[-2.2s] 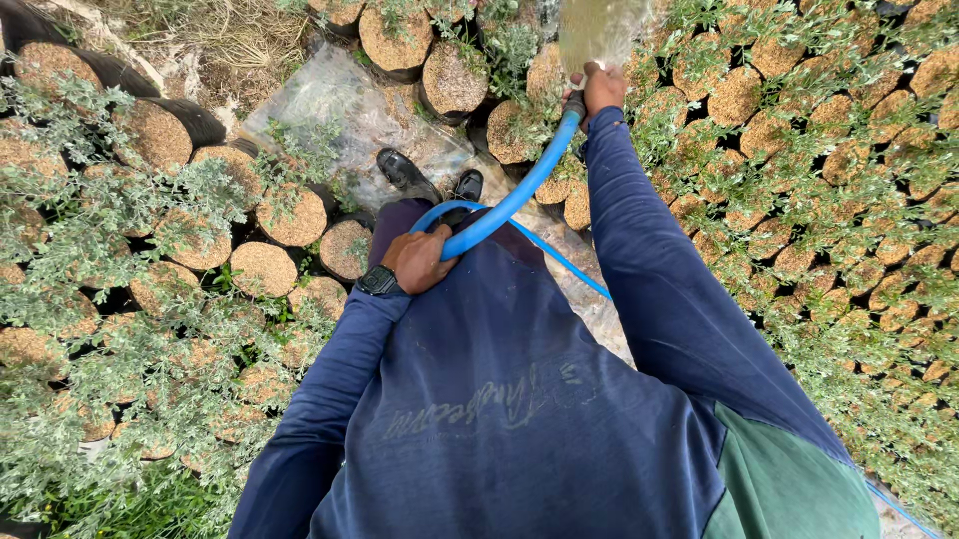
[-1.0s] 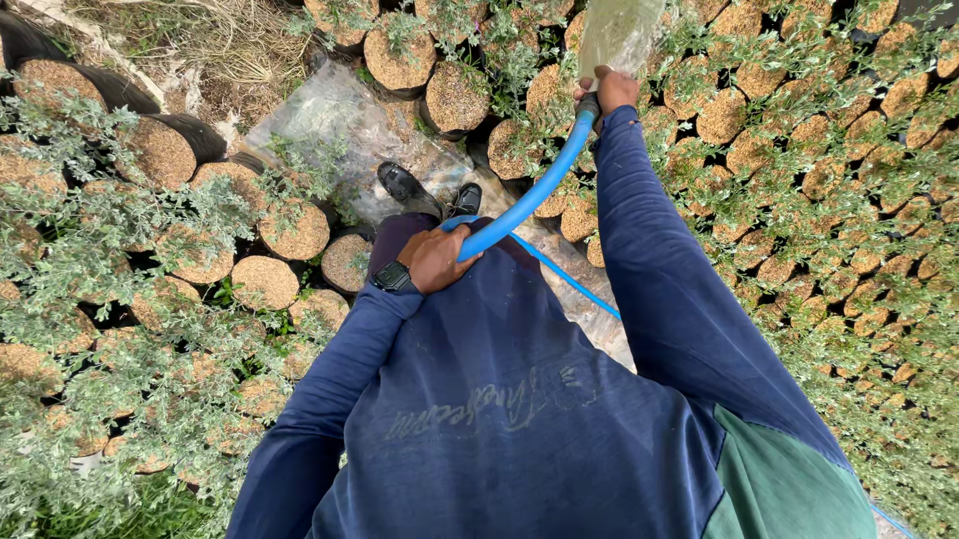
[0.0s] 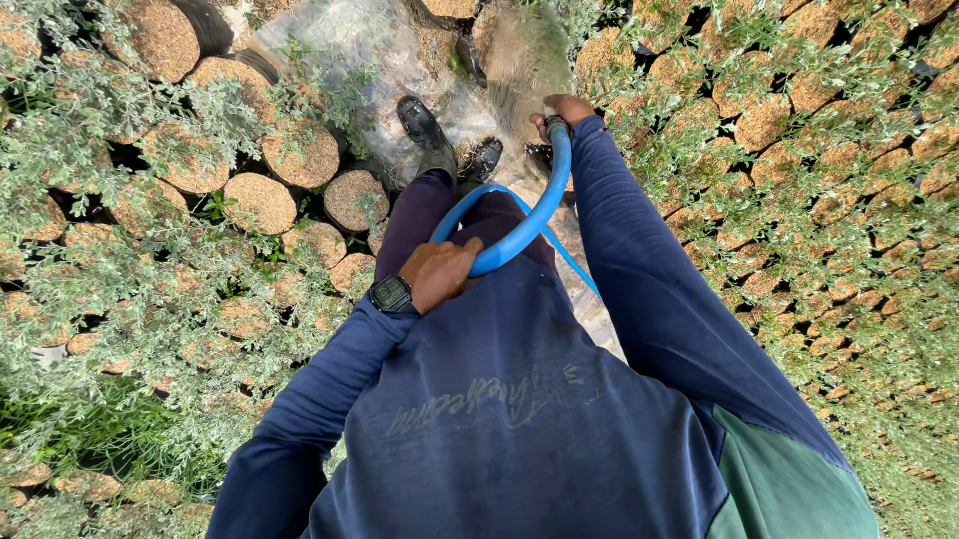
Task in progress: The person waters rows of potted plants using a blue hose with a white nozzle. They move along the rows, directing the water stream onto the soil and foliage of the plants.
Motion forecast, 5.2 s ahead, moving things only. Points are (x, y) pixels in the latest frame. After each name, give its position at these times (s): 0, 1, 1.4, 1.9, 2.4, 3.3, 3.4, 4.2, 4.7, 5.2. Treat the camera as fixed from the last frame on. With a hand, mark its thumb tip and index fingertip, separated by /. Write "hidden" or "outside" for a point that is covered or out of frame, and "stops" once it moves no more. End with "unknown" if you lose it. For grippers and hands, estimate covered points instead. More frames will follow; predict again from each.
blue hose with white nozzle: (542, 214) (564, 181) (574, 173) (583, 166) (588, 151) (574, 155) (573, 156) (546, 174) (526, 183) (504, 194)
left hand: (474, 273)/(472, 254) (501, 233)/(490, 217) (498, 225)/(494, 204) (502, 223)/(496, 204) (508, 219)/(498, 200) (502, 222)/(491, 202) (500, 223)/(490, 201) (478, 246)/(471, 229) (458, 262)/(452, 242) (442, 272)/(435, 256)
right hand: (550, 97)/(550, 110) (657, 61)/(654, 62) (690, 61)/(694, 62) (710, 43)/(718, 45) (719, 6)/(729, 12) (691, 9)/(703, 12) (687, 12)/(702, 14) (609, 33)/(607, 28) (558, 42)/(555, 46) (514, 57)/(512, 63)

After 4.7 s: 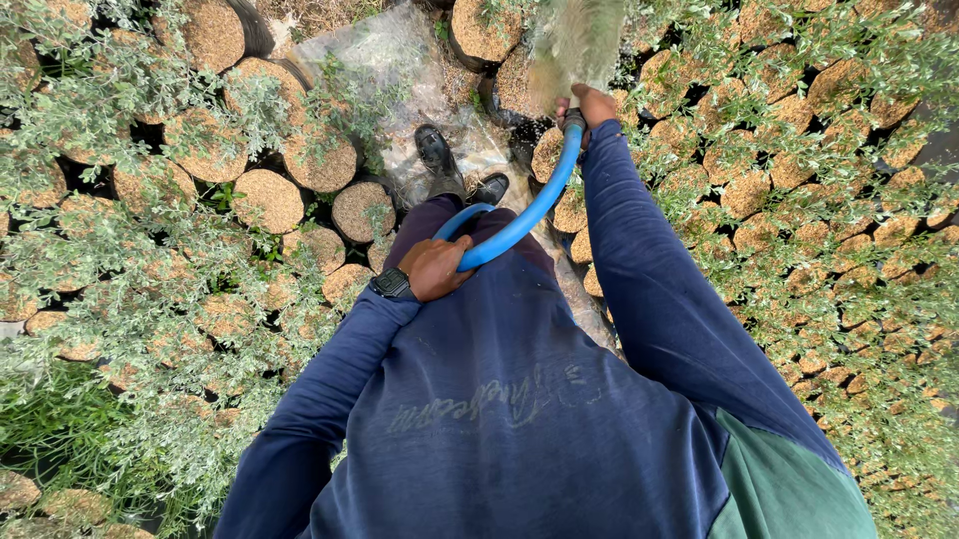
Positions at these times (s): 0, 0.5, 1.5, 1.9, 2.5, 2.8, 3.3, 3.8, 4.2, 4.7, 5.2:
blue hose with white nozzle: (541, 205) (520, 213) (543, 206) (564, 200) (584, 188) (588, 188) (591, 187) (589, 186) (583, 195) (566, 198) (552, 199)
left hand: (474, 269)/(470, 249) (458, 276)/(453, 260) (471, 266)/(467, 247) (494, 254)/(486, 235) (513, 242)/(503, 226) (516, 238)/(508, 223) (518, 238)/(511, 219) (519, 238)/(511, 217) (518, 245)/(507, 227) (504, 254)/(494, 238) (488, 259)/(482, 241)
right hand: (578, 86)/(574, 90) (538, 94)/(534, 100) (587, 99)/(580, 101) (635, 99)/(633, 98) (678, 88)/(683, 90) (691, 86)/(696, 93) (700, 86)/(702, 89) (697, 83)/(703, 86) (673, 82)/(675, 83) (629, 84)/(626, 80) (596, 80)/(592, 82)

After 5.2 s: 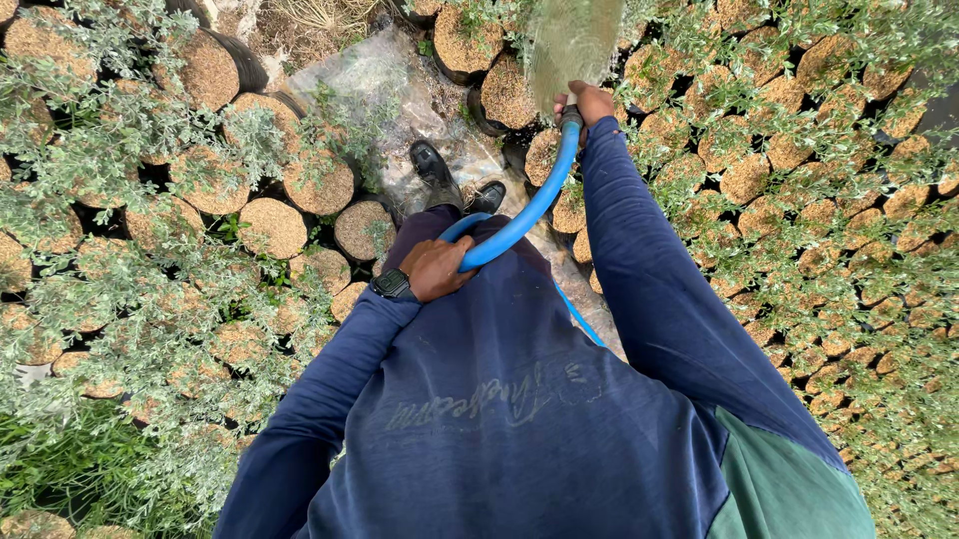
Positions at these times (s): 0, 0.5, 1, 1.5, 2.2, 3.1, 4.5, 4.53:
blue hose with white nozzle: (538, 205) (527, 212) (526, 217) (530, 209) (536, 205) (561, 178) (553, 183) (553, 183)
left hand: (475, 269)/(468, 253) (463, 277)/(459, 259) (460, 280)/(458, 260) (464, 271)/(460, 252) (468, 262)/(466, 244) (473, 235)/(460, 227) (465, 214)/(455, 208) (465, 214)/(454, 207)
right hand: (574, 83)/(571, 85) (534, 92)/(537, 98) (514, 97)/(512, 103) (564, 91)/(562, 95) (588, 83)/(576, 86) (709, 40)/(710, 36) (725, 51)/(727, 46) (724, 51)/(726, 45)

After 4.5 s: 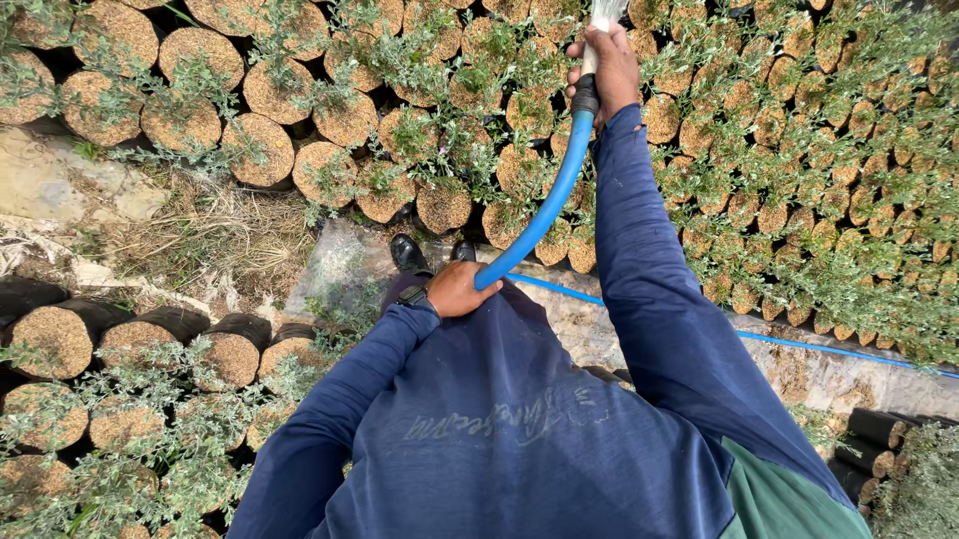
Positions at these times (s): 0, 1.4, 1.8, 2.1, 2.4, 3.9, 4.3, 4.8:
right hand: (594, 33)/(593, 28) (571, 28)/(573, 24) (574, 22)/(574, 18) (575, 24)/(574, 17) (576, 29)/(576, 22) (585, 42)/(584, 36) stops

